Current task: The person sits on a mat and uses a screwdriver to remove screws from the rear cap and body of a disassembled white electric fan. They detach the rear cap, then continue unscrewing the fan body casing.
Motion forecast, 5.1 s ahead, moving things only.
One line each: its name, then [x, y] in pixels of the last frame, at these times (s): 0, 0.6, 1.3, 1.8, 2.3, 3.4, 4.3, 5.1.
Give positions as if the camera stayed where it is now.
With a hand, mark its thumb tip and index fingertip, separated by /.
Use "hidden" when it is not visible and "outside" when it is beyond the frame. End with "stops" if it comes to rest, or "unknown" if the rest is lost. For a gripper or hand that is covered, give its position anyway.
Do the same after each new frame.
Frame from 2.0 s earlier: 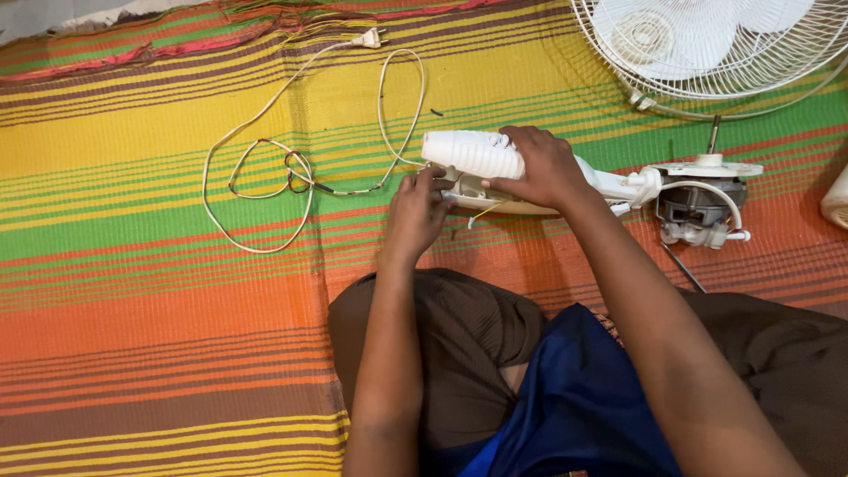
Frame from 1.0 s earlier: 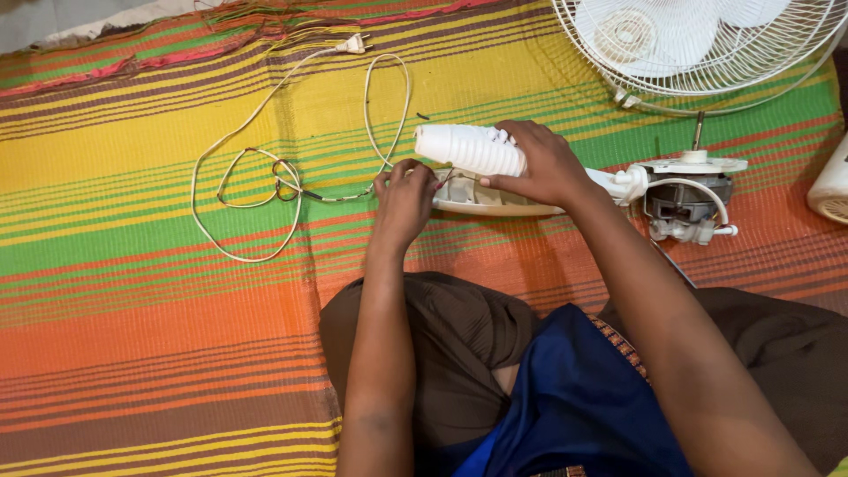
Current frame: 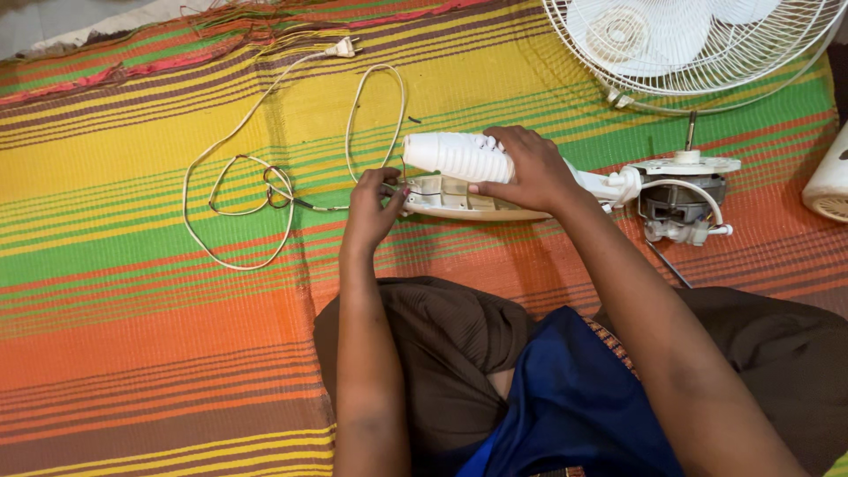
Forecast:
white fan body with motor and cord: [583, 192] [573, 189] [564, 189] [565, 190] [563, 188] [570, 188] [560, 191] [546, 189]
white ribbed casing cover: [480, 158] [476, 175] [476, 180] [476, 183] [477, 186] [489, 181] stops
left hand: [407, 189]/[398, 171] [424, 195]/[422, 187] [406, 189]/[412, 183] [382, 191]/[389, 173] [405, 201]/[407, 165] [428, 214]/[408, 160] [430, 210]/[413, 173] [442, 202]/[455, 172]
right hand: [474, 193]/[488, 134] [472, 208]/[479, 150] [467, 213]/[474, 156] [468, 214]/[472, 158] [483, 231]/[470, 159] [500, 225]/[487, 174] [531, 207]/[508, 189] [528, 213]/[550, 176]

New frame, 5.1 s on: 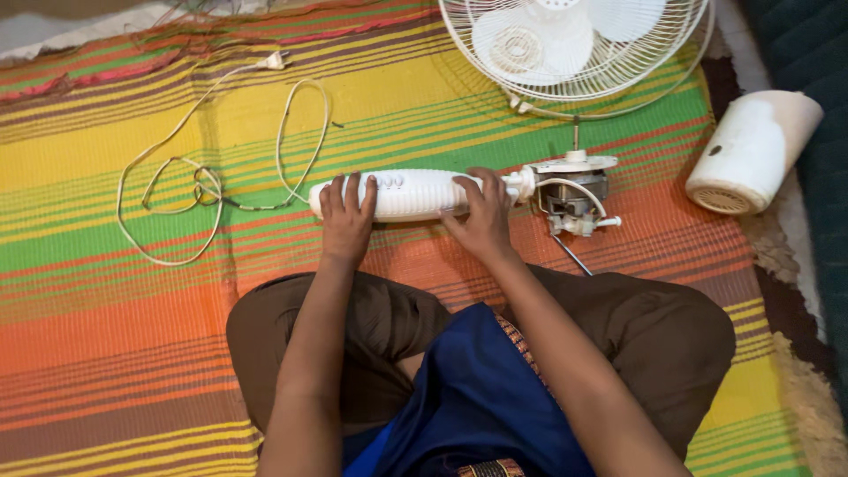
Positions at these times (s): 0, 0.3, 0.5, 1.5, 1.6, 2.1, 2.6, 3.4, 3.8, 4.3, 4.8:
white fan body with motor and cord: [457, 193] [460, 193] [466, 200] [472, 200] [470, 202] [478, 197] [473, 197] [511, 173] [531, 167] [586, 149] [564, 159]
white ribbed casing cover: [408, 189] [412, 191] [415, 198] [425, 202] [425, 203] [424, 200] [417, 200] [445, 166] [471, 159] [554, 113] [522, 130]
left hand: [364, 207]/[371, 178] [364, 211]/[373, 174] [371, 227]/[376, 181] [392, 240]/[391, 189] [409, 243]/[407, 191] [383, 241]/[394, 191] [355, 237]/[355, 191] [373, 202]/[374, 161] [389, 197]/[407, 150] [465, 120]/[517, 73] unknown
right hand: [441, 216]/[457, 181] [460, 281]/[471, 256] outside [705, 178]/[730, 171] [692, 172]/[715, 164] [582, 194]/[619, 159] [576, 190]/[601, 168] [619, 174]/[638, 162] [630, 178]/[666, 159] [553, 200]/[583, 164] [531, 174]/[572, 148]

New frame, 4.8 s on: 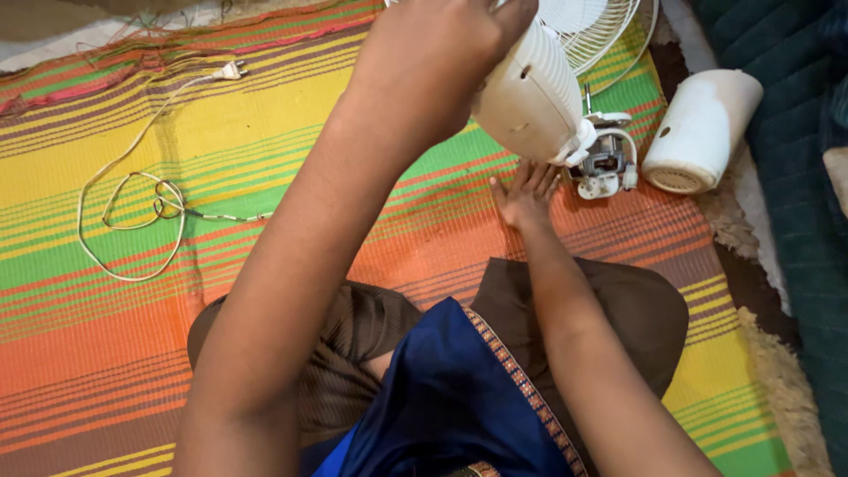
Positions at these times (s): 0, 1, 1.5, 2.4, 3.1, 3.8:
white fan body with motor and cord: [494, 162] [475, 177] [482, 180] [481, 193] [483, 188] [486, 179]
white ribbed casing cover: [450, 135] [419, 162] [430, 167] [429, 186] [428, 184] [431, 178]
right hand: [493, 180]/[531, 153] [505, 180]/[509, 164] [523, 191]/[528, 181] [519, 199]/[519, 190] [561, 184]/[550, 190] [531, 163]/[527, 169]

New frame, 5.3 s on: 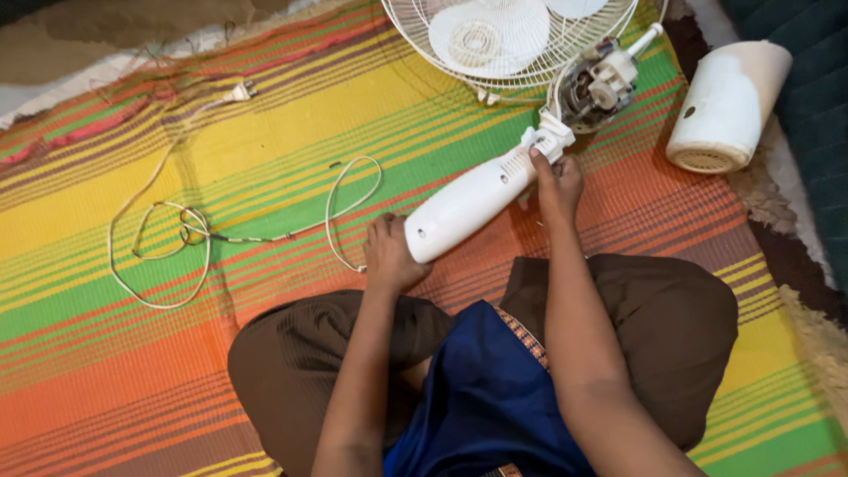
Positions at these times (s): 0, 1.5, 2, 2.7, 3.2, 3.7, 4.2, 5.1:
small metal screws: hidden hidden [551, 162] [529, 169] [513, 171] [496, 174] [541, 172] [526, 198]
left hand: [427, 262]/[404, 217] [459, 244]/[437, 184] stops
right hand: [533, 153]/[544, 165] [520, 157]/[543, 167] [540, 161]/[543, 156] [510, 170]/[510, 162] [493, 172]/[491, 163] [500, 175]/[499, 169] [531, 175]/[529, 164] [514, 198]/[521, 190]

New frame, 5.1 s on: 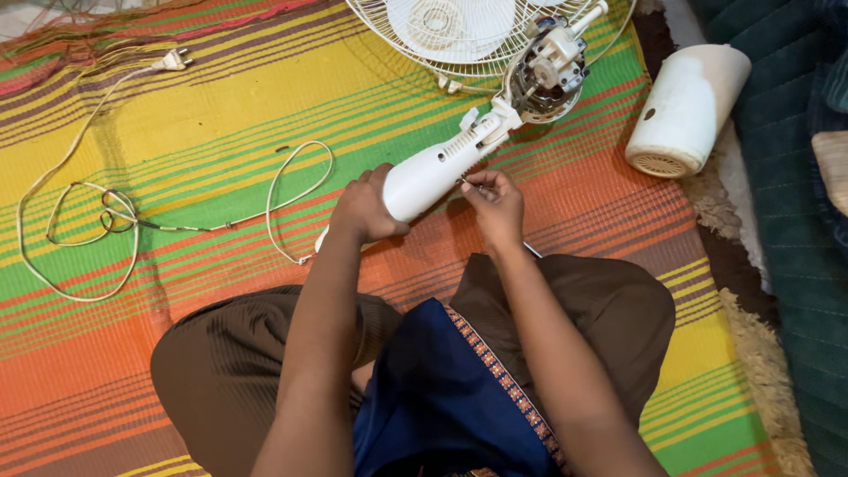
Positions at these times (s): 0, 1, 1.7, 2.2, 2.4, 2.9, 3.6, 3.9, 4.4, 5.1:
white fan body with motor and cord: [450, 160] [450, 160] [449, 160] [450, 158] [450, 161] [438, 178] [435, 177] [445, 172] stops
small metal screws: [477, 187] [474, 190] [472, 187] [444, 192] [410, 195] [411, 182] [457, 204] [460, 219] [446, 226] [443, 222]
left hand: [405, 231]/[390, 168] [405, 231]/[390, 168] [405, 230]/[391, 167] [406, 230]/[391, 167] [402, 232]/[386, 166] [359, 262]/[336, 211] [351, 257]/[339, 223] [360, 256]/[348, 221] stops
right hand: [465, 186]/[472, 179] [462, 187]/[469, 181] [467, 190]/[470, 178] [443, 191]/[443, 183] [411, 193]/[409, 186] [401, 178]/[404, 171] [444, 202]/[448, 193] [443, 217]/[449, 212] [434, 222]/[436, 214] [429, 221]/[438, 215]

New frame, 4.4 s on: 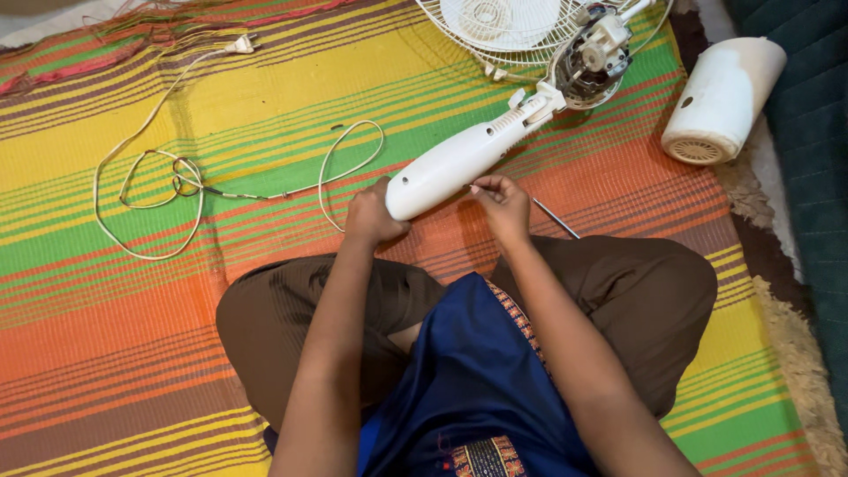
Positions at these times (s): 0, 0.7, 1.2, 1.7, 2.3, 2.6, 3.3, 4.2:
small metal screws: [488, 193] [482, 193] [470, 213] [426, 231] [375, 211] hidden hidden hidden
left hand: [405, 222]/[393, 185] [406, 221]/[395, 189] [401, 221]/[394, 183] [395, 226]/[388, 176] [392, 211]/[362, 183] [387, 211]/[363, 183] [399, 222]/[370, 183] [398, 222]/[373, 184]
right hand: [475, 189]/[478, 182] [468, 192]/[478, 186] [471, 213]/[471, 204] [418, 229]/[428, 222] [381, 210]/[375, 202] [369, 215]/[365, 205] [378, 216]/[370, 211] [452, 212]/[452, 201]

